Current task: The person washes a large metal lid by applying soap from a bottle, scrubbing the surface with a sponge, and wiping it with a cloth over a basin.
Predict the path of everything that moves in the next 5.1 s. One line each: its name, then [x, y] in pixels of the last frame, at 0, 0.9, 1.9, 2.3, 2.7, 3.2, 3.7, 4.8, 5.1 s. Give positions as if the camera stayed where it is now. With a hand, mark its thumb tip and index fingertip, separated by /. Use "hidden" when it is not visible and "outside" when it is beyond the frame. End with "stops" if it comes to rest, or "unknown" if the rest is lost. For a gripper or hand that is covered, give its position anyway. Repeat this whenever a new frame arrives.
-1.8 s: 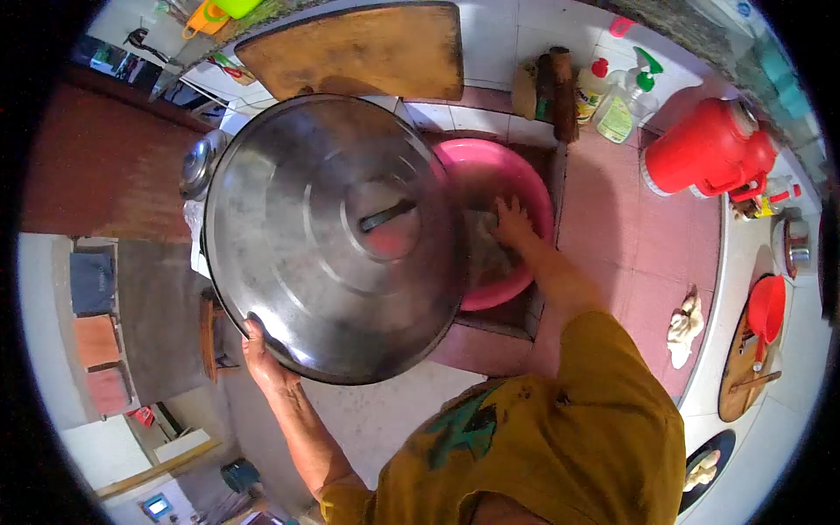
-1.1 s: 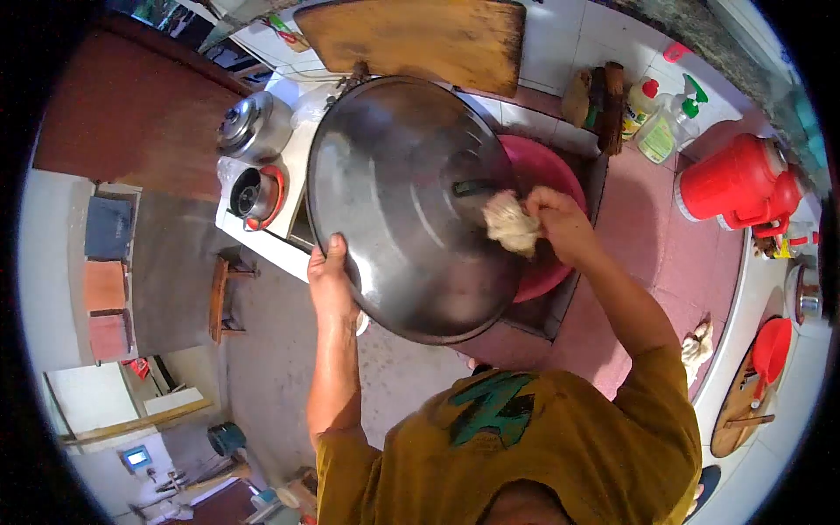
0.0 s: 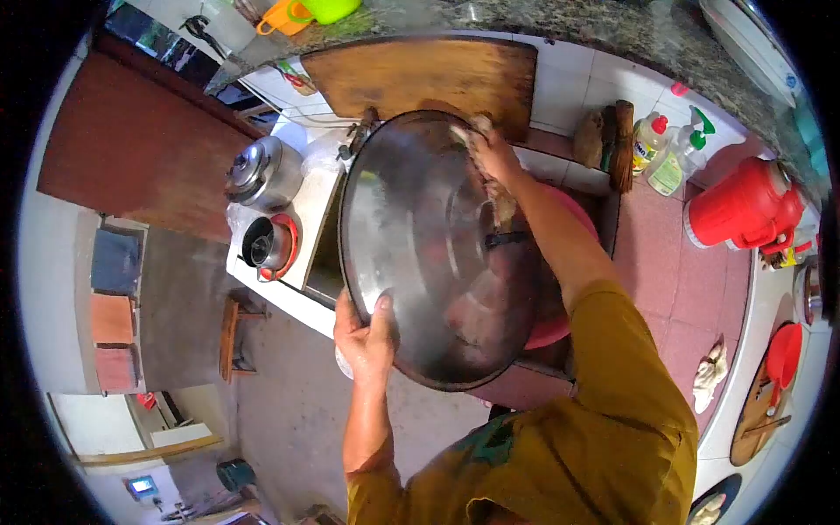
large round metal lid: [440, 249] [435, 266] [438, 285] [446, 288] [448, 284] [427, 325] [404, 350] [516, 359] [532, 347]
wet beige dishcloth: [493, 177] [432, 340] [545, 291] [566, 280] [561, 272] [554, 264] [555, 257] hidden hidden
left hand: [384, 298]/[364, 276] [363, 320]/[377, 315] [351, 356]/[353, 351] [362, 353]/[346, 343] [425, 299]/[419, 287] [391, 350]/[387, 338] [369, 370]/[365, 363] [513, 376]/[503, 371] [535, 361]/[524, 358]
right hand: [468, 144]/[474, 130] [402, 377]/[393, 364] [547, 268]/[541, 245] [522, 298]/[516, 280] [520, 268]/[516, 253] [513, 295]/[505, 282] [554, 277]/[552, 268] [611, 265]/[608, 245] [626, 271]/[626, 248]

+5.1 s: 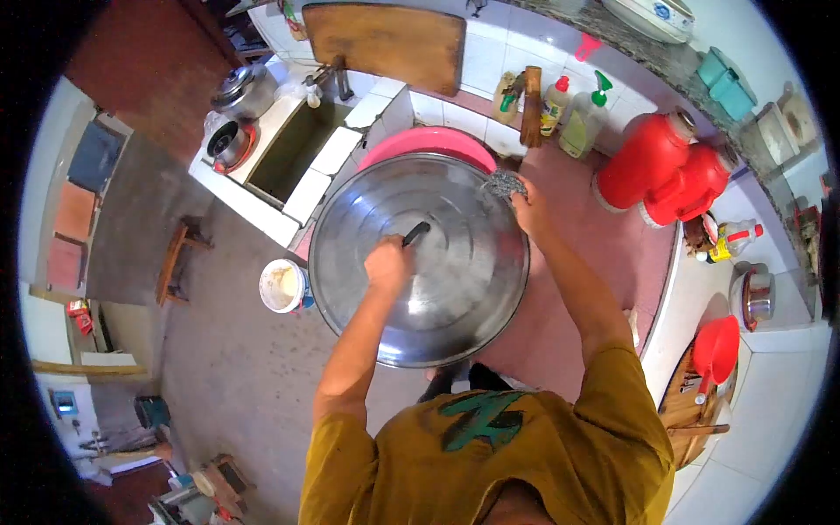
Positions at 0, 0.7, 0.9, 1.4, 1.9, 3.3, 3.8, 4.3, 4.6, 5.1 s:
steel wool scrubber: [504, 185] [556, 198] stops
clear soap bottle with green pump: [583, 122] [583, 122] [580, 123] [591, 159] [538, 297] [497, 323] [479, 324] [472, 318] [481, 310] [486, 306]
left hand: [409, 248]/[401, 246] [411, 256]/[401, 252] [411, 256]/[401, 252] [414, 260]/[401, 246] [545, 328]/[517, 274] [515, 348]/[489, 308] [507, 335]/[486, 297] [503, 319]/[477, 289] [510, 323]/[489, 292] [495, 334]/[467, 294]
right hand: [512, 192]/[513, 171] [594, 105]/[615, 100] [581, 102]/[596, 101] [605, 140]/[611, 120] [545, 310]/[548, 278] [503, 334]/[492, 291] [455, 335]/[425, 291] [445, 326]/[410, 246] [457, 306]/[433, 221] [456, 268]/[436, 200]

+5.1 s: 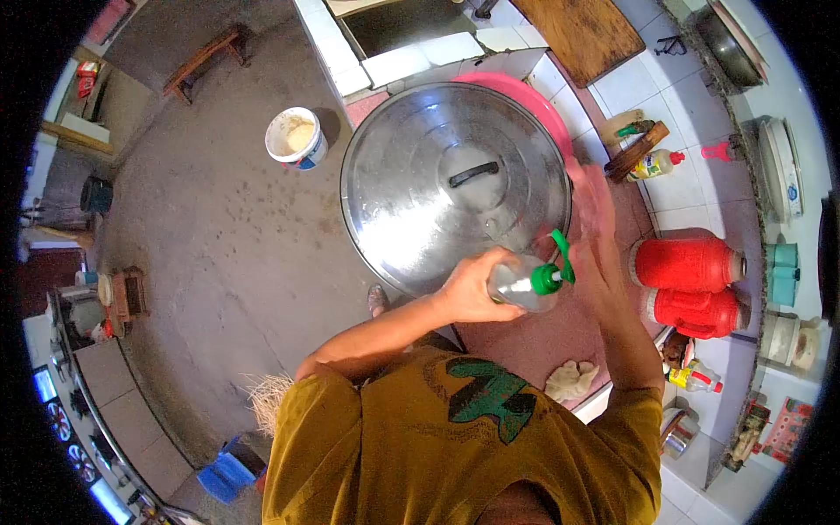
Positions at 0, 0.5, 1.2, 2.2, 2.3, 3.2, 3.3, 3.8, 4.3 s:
clear soap bottle with green pump: [522, 282] [485, 212] [492, 188] [576, 222] [584, 225] [545, 146] [539, 141] [555, 162] [645, 198]
left hand: [519, 314]/[517, 261] [478, 233]/[478, 183] [489, 206]/[487, 166] [561, 240]/[581, 186] [576, 245]/[594, 190] [557, 167]/[534, 118] [552, 161]/[526, 113] [568, 180]/[557, 124] [569, 189]/[574, 154]
right hand: [585, 237]/[592, 164] [513, 116]/[533, 80] [512, 95]/[548, 78] [588, 215]/[607, 177] [597, 230]/[619, 176] [542, 32]/[572, 4] [534, 28]/[556, 11] [572, 152]/[584, 106] [675, 193]/[686, 187]

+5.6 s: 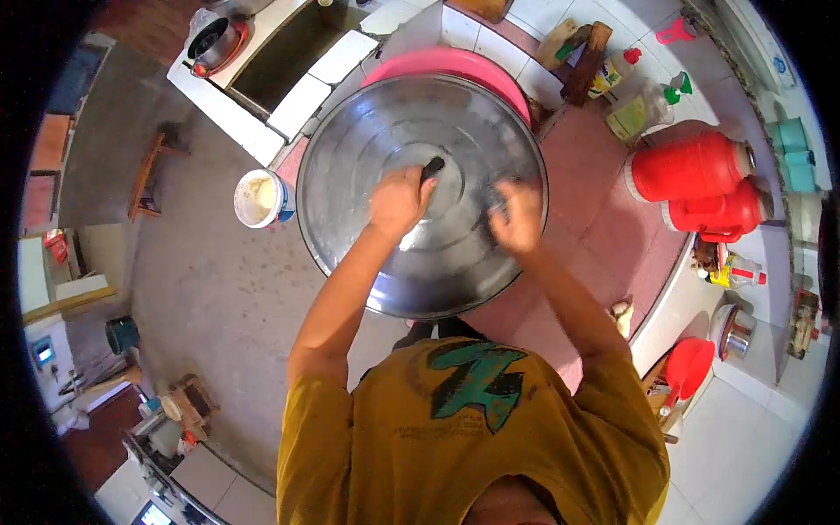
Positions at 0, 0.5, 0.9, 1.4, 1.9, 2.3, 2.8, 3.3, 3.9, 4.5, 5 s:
steel wool scrubber: [505, 201] [493, 145] [474, 180] [475, 202] [501, 214] [419, 245] [462, 272] [475, 285] [516, 250] [522, 248] [536, 222]
left hand: [431, 182]/[420, 175] [429, 177]/[418, 175] [428, 176]/[416, 174] [427, 176]/[415, 173] [420, 170]/[415, 159] [414, 167]/[413, 152] stops
right hand: [494, 210]/[501, 184] [483, 156]/[490, 141] [454, 183]/[459, 163] [464, 213]/[467, 190] [483, 230]/[488, 210] [413, 274]/[406, 256] [437, 289]/[437, 266] [452, 298]/[457, 274] [497, 263]/[515, 241] [506, 257]/[527, 244] [522, 227]/[543, 213]

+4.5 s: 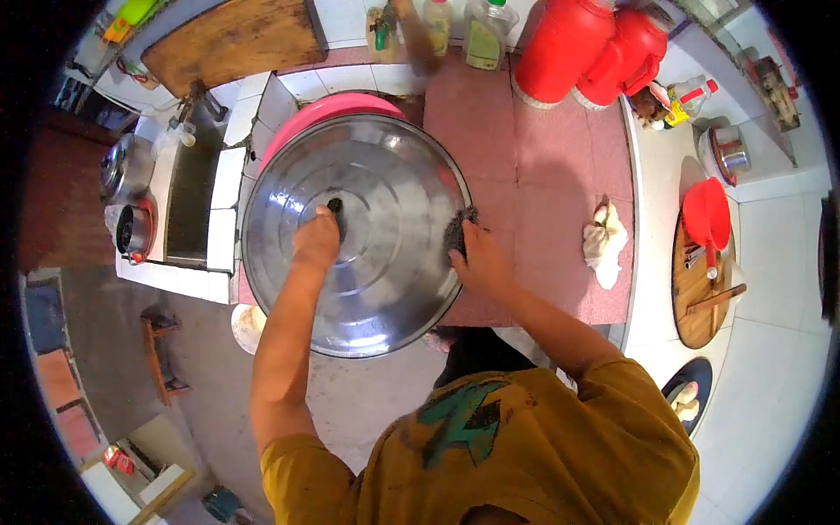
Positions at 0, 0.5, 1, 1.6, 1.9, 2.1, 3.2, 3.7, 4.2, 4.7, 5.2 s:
steel wool scrubber: [459, 231] [455, 201] [438, 192] [410, 236] [430, 169] [417, 224] [386, 276] [343, 280] [362, 285] [410, 291] [439, 272]
left hand: [327, 226]/[320, 219] [325, 226]/[319, 219] [325, 228]/[318, 221] [325, 229]/[319, 222] [326, 226]/[320, 222] [326, 224]/[320, 217] [328, 227]/[321, 216] [334, 213]/[323, 218] [333, 217]/[323, 218] [330, 213]/[324, 213] [331, 209]/[325, 209]
right hand: [453, 249]/[464, 224] [447, 214]/[459, 188] [427, 205]/[435, 179] [410, 263]/[400, 240] [420, 201]/[420, 174] [411, 254]/[404, 227] [398, 305]/[380, 282] [366, 311]/[350, 301] [381, 306]/[363, 291] [411, 314]/[392, 299] [438, 302]/[428, 276]

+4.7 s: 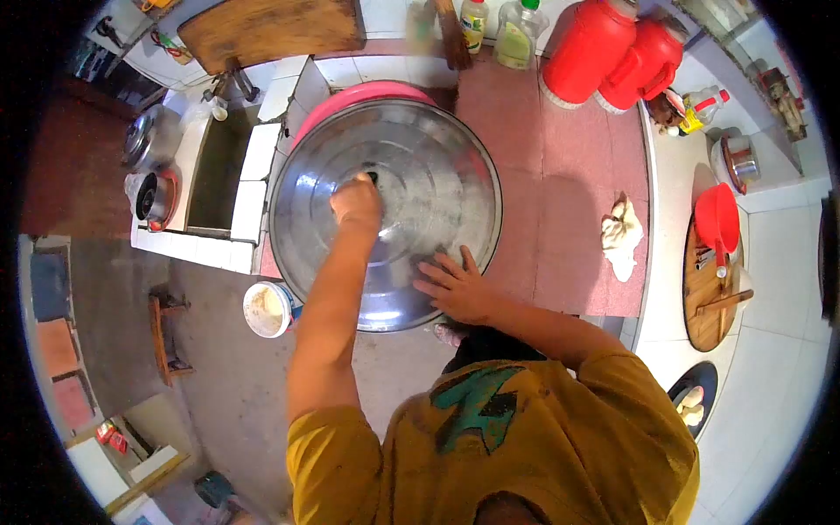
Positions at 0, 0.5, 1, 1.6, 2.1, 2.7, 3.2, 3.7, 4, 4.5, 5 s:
steel wool scrubber: [440, 266] [467, 250] [472, 163] [478, 185] [488, 206] [484, 209] [448, 211] [420, 230] [408, 146] [396, 162] [413, 156]
left hand: [366, 188]/[359, 188] [366, 184]/[360, 184] [362, 187]/[356, 189] [386, 193]/[378, 196] [383, 193]/[378, 194] [384, 196]/[379, 196] [384, 193]/[380, 193] [378, 192]/[373, 192] [377, 196]/[373, 195] [372, 192]/[370, 196] [373, 192]/[364, 199]
right hand: [438, 290]/[422, 273] [465, 280]/[458, 254] [466, 175]/[473, 148] [471, 198]/[476, 170] [491, 216]/[489, 194] [481, 216]/[482, 197] [456, 233]/[438, 213] [432, 256]/[407, 238] [406, 166]/[398, 145] [394, 182]/[385, 162] [409, 178]/[399, 157]

